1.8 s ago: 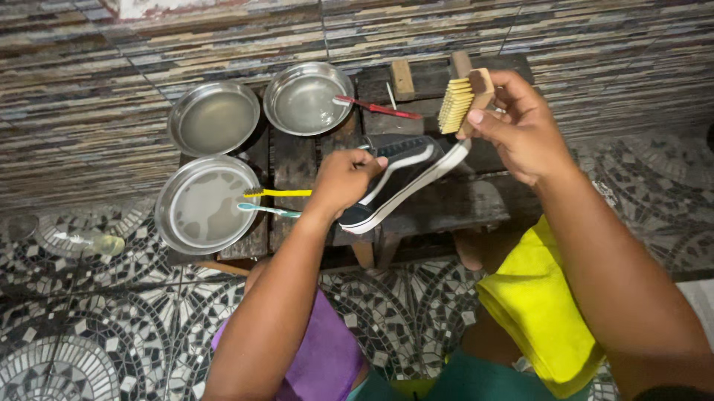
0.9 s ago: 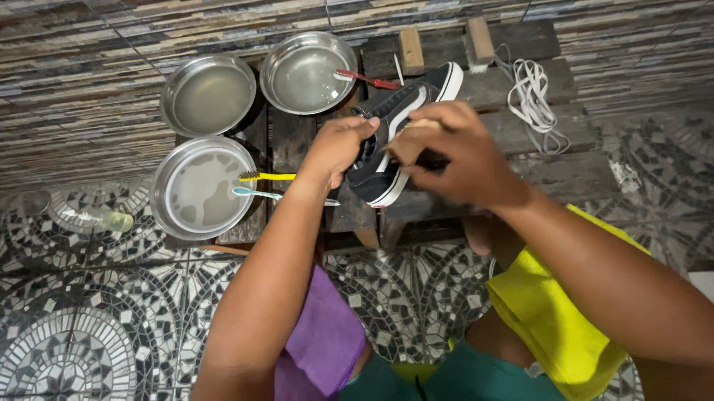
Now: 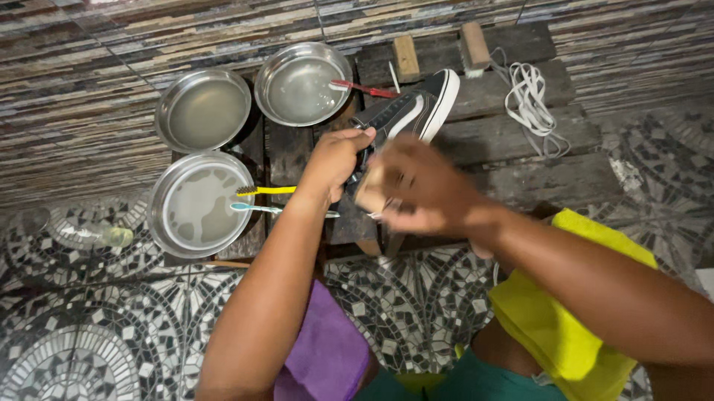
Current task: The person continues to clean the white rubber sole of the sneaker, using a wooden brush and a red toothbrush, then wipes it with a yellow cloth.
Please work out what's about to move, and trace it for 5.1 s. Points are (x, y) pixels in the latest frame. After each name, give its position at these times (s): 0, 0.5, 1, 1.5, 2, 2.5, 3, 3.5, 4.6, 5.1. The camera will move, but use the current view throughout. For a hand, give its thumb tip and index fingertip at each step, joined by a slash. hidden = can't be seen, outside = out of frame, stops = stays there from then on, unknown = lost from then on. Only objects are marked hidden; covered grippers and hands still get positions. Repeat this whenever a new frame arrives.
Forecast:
black sneaker with white sole: (402, 126) (387, 146) (403, 117) (397, 145) (408, 113) (396, 145) (399, 118) (389, 148) (392, 116) (385, 139)
wooden brush with yellow bristles: (377, 187) (415, 121) (380, 170) (420, 104) (380, 159) (424, 104) (388, 164) (411, 123) (378, 161) (402, 130)
left hand: (370, 131)/(372, 131) (378, 130)/(378, 132) (361, 117)/(374, 134) (360, 112)/(378, 139) (357, 108)/(385, 140) (353, 106)/(377, 137) (372, 131)/(374, 146) (367, 129)/(374, 141) stops
right hand: (373, 216)/(364, 194) (400, 150)/(401, 126) (373, 195)/(363, 175) (414, 131)/(411, 99) (377, 192)/(364, 168) (410, 130)/(412, 99) (390, 191)/(376, 177) (402, 151)/(394, 124) (379, 199)/(365, 184) (397, 170)/(392, 153)

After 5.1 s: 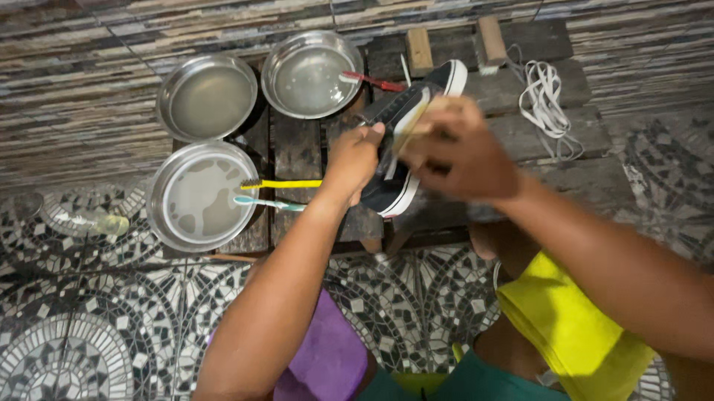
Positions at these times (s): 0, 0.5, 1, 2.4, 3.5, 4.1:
black sneaker with white sole: (397, 139) (403, 137) (409, 127) (409, 144) (410, 126) (411, 128)
wooden brush with yellow bristles: (417, 130) (427, 139) (413, 179) (448, 113) (406, 173) (402, 184)
left hand: (380, 127)/(384, 138) (385, 126)/(389, 147) (386, 127)/(389, 153) (389, 129)/(392, 153) (383, 131)/(389, 151) (385, 129)/(391, 145)
right hand: (410, 172)/(406, 154) (417, 178)/(408, 156) (410, 205)/(396, 186) (433, 147)/(429, 124) (397, 207)/(387, 183) (393, 209)/(385, 186)

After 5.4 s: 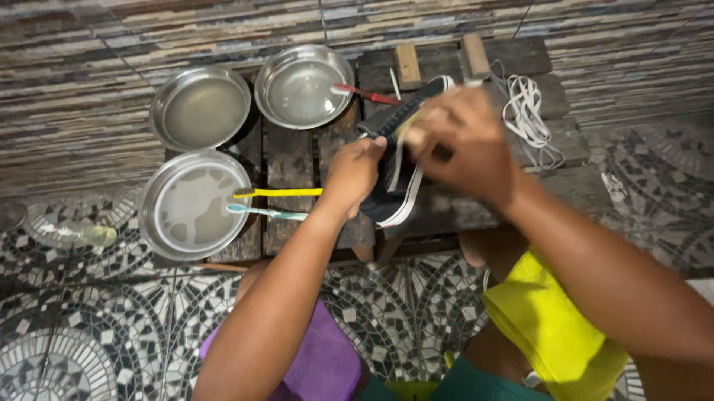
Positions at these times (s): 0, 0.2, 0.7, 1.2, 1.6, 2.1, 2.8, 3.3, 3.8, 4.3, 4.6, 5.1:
black sneaker with white sole: (397, 154) (392, 156) (399, 129) (399, 157) (412, 160) (411, 157) (401, 160) (405, 156) (408, 150) (412, 173) (400, 178) (392, 191)
wooden brush with yellow bristles: (422, 126) (412, 132) (401, 152) (420, 130) (432, 132) (439, 131) (421, 130) (436, 124) (453, 115) (353, 62) (294, 57) (293, 75)
left hand: (379, 139)/(384, 159) (379, 130)/(390, 143) (370, 112)/(392, 144) (376, 116)/(390, 145) (398, 140)/(384, 112) (394, 128)/(398, 119) (382, 129)/(392, 120) (389, 126)/(387, 120) (389, 126)/(388, 130) (408, 147)/(406, 143) (400, 143)/(396, 142) (395, 153)/(385, 160)
right hand: (408, 147)/(414, 134) (410, 159)/(416, 150) (391, 188)/(392, 157) (414, 147)/(419, 120) (421, 154)/(424, 123) (431, 152)/(433, 121) (406, 153)/(407, 126) (426, 146)/(423, 118) (449, 134)/(450, 103) (356, 74)/(346, 39) (302, 72)/(288, 43) (298, 85)/(288, 60)

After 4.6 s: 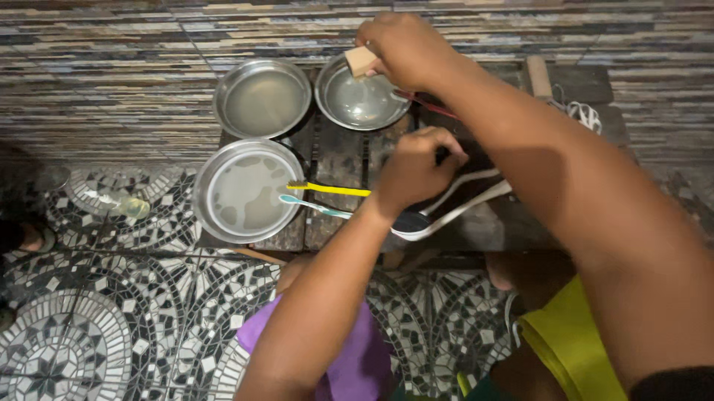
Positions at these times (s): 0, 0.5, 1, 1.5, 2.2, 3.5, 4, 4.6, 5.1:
black sneaker with white sole: (457, 192) (446, 203) (446, 204) (448, 205) (453, 195) (460, 192) (458, 191) (447, 179) (445, 173)
wooden brush with yellow bristles: (364, 60) (353, 77) (356, 85) (357, 87) (368, 57) outside (390, 31) (535, 121) (490, 153)
left hand: (462, 157)/(459, 155) (456, 166)/(442, 172) (452, 169)/(445, 166) (451, 171)/(442, 171) (465, 162)/(455, 159) (467, 166)/(459, 161) (458, 156)/(453, 155) (438, 149)/(431, 155) (436, 141)/(426, 147)
right hand: (369, 76)/(361, 46) (357, 88)/(351, 63) (357, 96)/(354, 75) (355, 91)/(354, 78) (364, 47)/(381, 53) outside (390, 29)/(401, 35) (571, 118)/(553, 108) (475, 187)/(487, 164)

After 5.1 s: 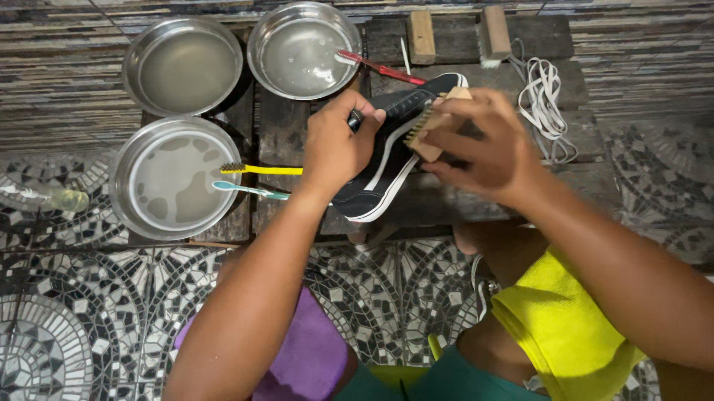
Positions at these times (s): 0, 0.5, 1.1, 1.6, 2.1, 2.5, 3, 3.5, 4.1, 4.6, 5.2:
black sneaker with white sole: (393, 147) (392, 134) (389, 140) (390, 145) (388, 141) (394, 142) (392, 136) (396, 139) (392, 144) (390, 143) (384, 134)
wooden brush with yellow bristles: (437, 123) (405, 160) (426, 133) (423, 126) (421, 119) (445, 106) (408, 170) (461, 86) (457, 78) (431, 110) (400, 138)
right hand: (424, 162)/(435, 136) (393, 194)/(385, 171) (404, 161)/(405, 139) (406, 164)/(407, 143) (402, 155)/(406, 140) (428, 139)/(431, 112) (399, 201)/(390, 180) (451, 107)/(453, 83) (443, 102)/(447, 76) (420, 133)/(422, 121) (387, 182)/(382, 157)

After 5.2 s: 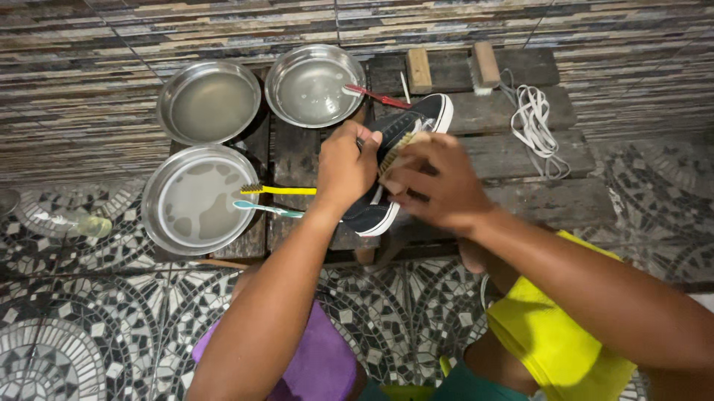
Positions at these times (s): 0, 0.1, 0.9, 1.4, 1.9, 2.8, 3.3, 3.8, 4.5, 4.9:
wooden brush with yellow bristles: (402, 158) (426, 130) (415, 160) (422, 142) (442, 131) (415, 164) (417, 142) (424, 138) (432, 131) (418, 161)
right hand: (390, 198)/(386, 176) (416, 149)/(420, 132) (395, 183)/(397, 167) (411, 167)/(417, 145) (428, 150)/(438, 124) (398, 191)/(396, 174) (399, 172)/(397, 156) (409, 167)/(415, 154) (413, 158)/(415, 138) (402, 189)/(399, 172)

